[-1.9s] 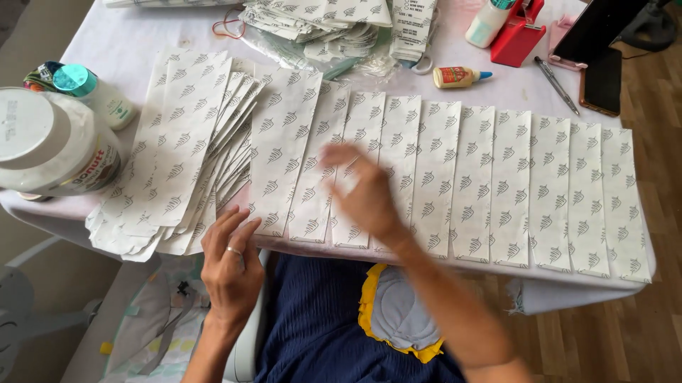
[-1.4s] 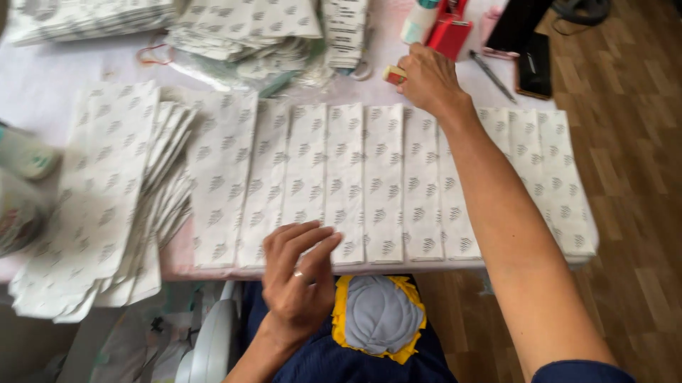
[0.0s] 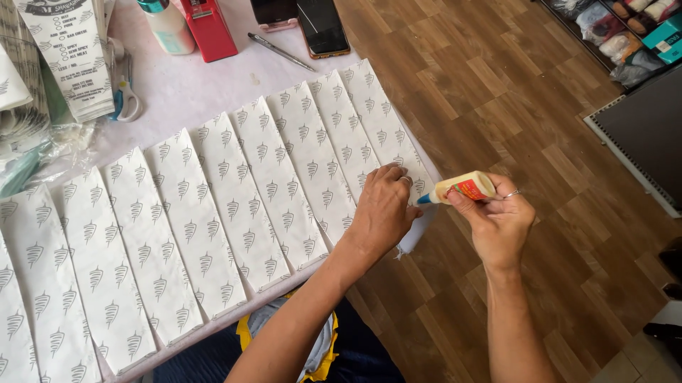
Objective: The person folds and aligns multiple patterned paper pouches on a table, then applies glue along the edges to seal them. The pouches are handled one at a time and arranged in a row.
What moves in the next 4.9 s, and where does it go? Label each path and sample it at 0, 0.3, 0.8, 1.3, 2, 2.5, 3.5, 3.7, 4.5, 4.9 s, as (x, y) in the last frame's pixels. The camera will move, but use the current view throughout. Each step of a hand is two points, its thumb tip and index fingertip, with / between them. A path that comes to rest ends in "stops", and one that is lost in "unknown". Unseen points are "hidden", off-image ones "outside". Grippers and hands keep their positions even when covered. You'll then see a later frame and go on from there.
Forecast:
small glue bottle with blue nozzle: (462, 188) (473, 182) (466, 186) (456, 191) (493, 184) (469, 184) (423, 206) (420, 209) (445, 194) (408, 212)
left hand: (418, 213)/(407, 187) (417, 214)/(407, 185) (417, 213)/(407, 184) (414, 215)/(404, 185) (417, 198)/(406, 188) (398, 186)/(405, 183) (385, 232)/(374, 203) (387, 230)/(373, 203) (363, 208)/(373, 201) (338, 238)/(335, 226)
right hand: (450, 195)/(473, 179) (462, 186)/(484, 172) (455, 189)/(477, 175) (447, 193)/(465, 186) (487, 183)/(503, 182) (464, 185)/(484, 176) (412, 212)/(432, 197) (412, 213)/(432, 197) (441, 197)/(460, 185) (404, 215)/(422, 199)

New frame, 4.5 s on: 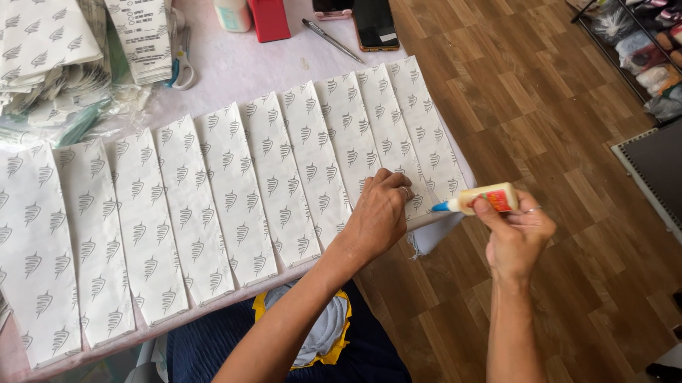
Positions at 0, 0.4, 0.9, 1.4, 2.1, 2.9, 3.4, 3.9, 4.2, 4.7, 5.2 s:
small glue bottle with blue nozzle: (484, 199) (448, 211) (423, 215) (417, 217) (403, 221) (397, 226) (407, 221) (346, 235) (321, 244) (337, 239) (363, 233)
left hand: (401, 202)/(411, 197) (373, 228)/(371, 216) (380, 241)/(371, 216) (363, 219)/(371, 212) (339, 250)/(334, 232) (333, 242)/(334, 229) (313, 231)/(332, 230) (299, 272)/(288, 251) (302, 273)/(289, 248) (285, 254)/(289, 247) (243, 257)/(256, 251)
right hand: (479, 202)/(499, 192) (443, 214)/(462, 201) (415, 222)/(431, 208) (411, 222)/(430, 207) (398, 227)/(418, 213) (391, 234)/(406, 217) (406, 226)/(421, 210) (339, 247)/(353, 229) (319, 254)/(328, 236) (333, 248)/(344, 228) (356, 240)/(372, 224)

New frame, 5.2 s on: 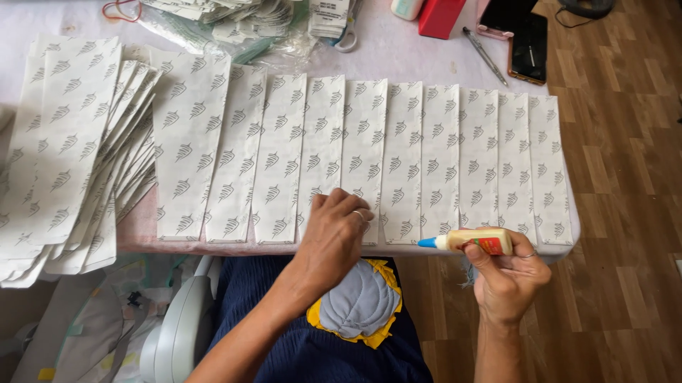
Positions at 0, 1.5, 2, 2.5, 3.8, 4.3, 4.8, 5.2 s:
small glue bottle with blue nozzle: (475, 242) (422, 238) (361, 232) (380, 231) (289, 226) (316, 229) (331, 227) (265, 225)
left hand: (360, 220)/(370, 219) (338, 230)/(355, 225) (314, 251)/(315, 229) (314, 246)/(314, 228) (262, 257)/(258, 233) (267, 246)/(260, 230) (244, 230)/(257, 229) (216, 247)/(211, 233)
right hand: (468, 245)/(485, 236) (415, 242)/(430, 229) (346, 242)/(361, 225) (370, 239)/(385, 223) (283, 236)/(295, 219) (306, 238)/(319, 220) (322, 235)/(337, 218) (256, 236)/(266, 218)

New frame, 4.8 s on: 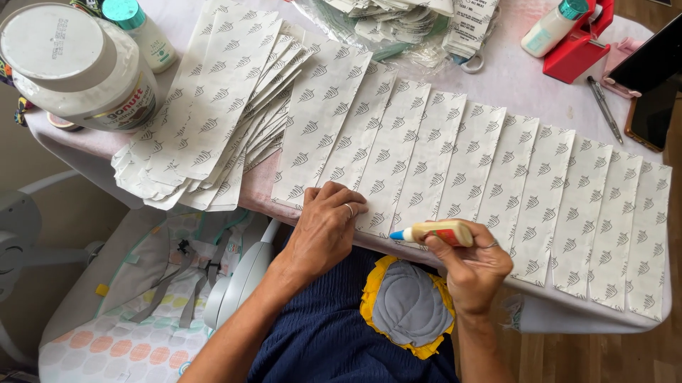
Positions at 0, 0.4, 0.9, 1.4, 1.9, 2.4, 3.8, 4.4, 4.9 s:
small glue bottle with blue nozzle: (438, 232) (383, 214) (378, 212) (352, 205) (363, 201) (308, 182) (312, 185) (509, 92) (519, 77)
left hand: (354, 213)/(364, 214) (323, 221)/(323, 206) (325, 224)/(324, 206) (318, 206)/(324, 205) (286, 192)/(283, 191) (281, 212)/(283, 190) (272, 193)/(283, 190) (293, 187)/(306, 167) (431, 248)/(445, 240)
right hand: (427, 237)/(446, 225) (370, 221)/(385, 207) (363, 220)/(376, 204) (342, 214)/(354, 198) (342, 208)/(355, 192) (294, 189)/(307, 175) (297, 193)/(310, 178) (503, 90)/(521, 77) (535, 113)/(538, 92)

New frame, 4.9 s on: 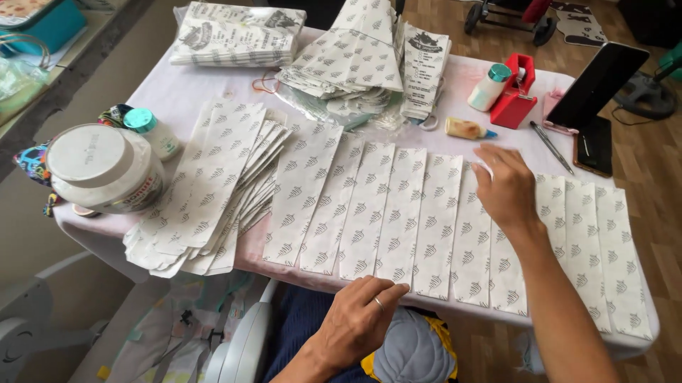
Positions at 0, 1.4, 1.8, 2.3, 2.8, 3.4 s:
left hand: (396, 297)/(405, 288) (634, 351)/(640, 339) (640, 349)/(623, 350) (618, 341)/(622, 336) (618, 346)/(632, 328) (622, 359)/(652, 350)
right hand: (478, 165)/(475, 148) (678, 354)/(677, 347) (678, 346)/(674, 348) (648, 337)/(671, 335) (655, 337)/(672, 339) outside

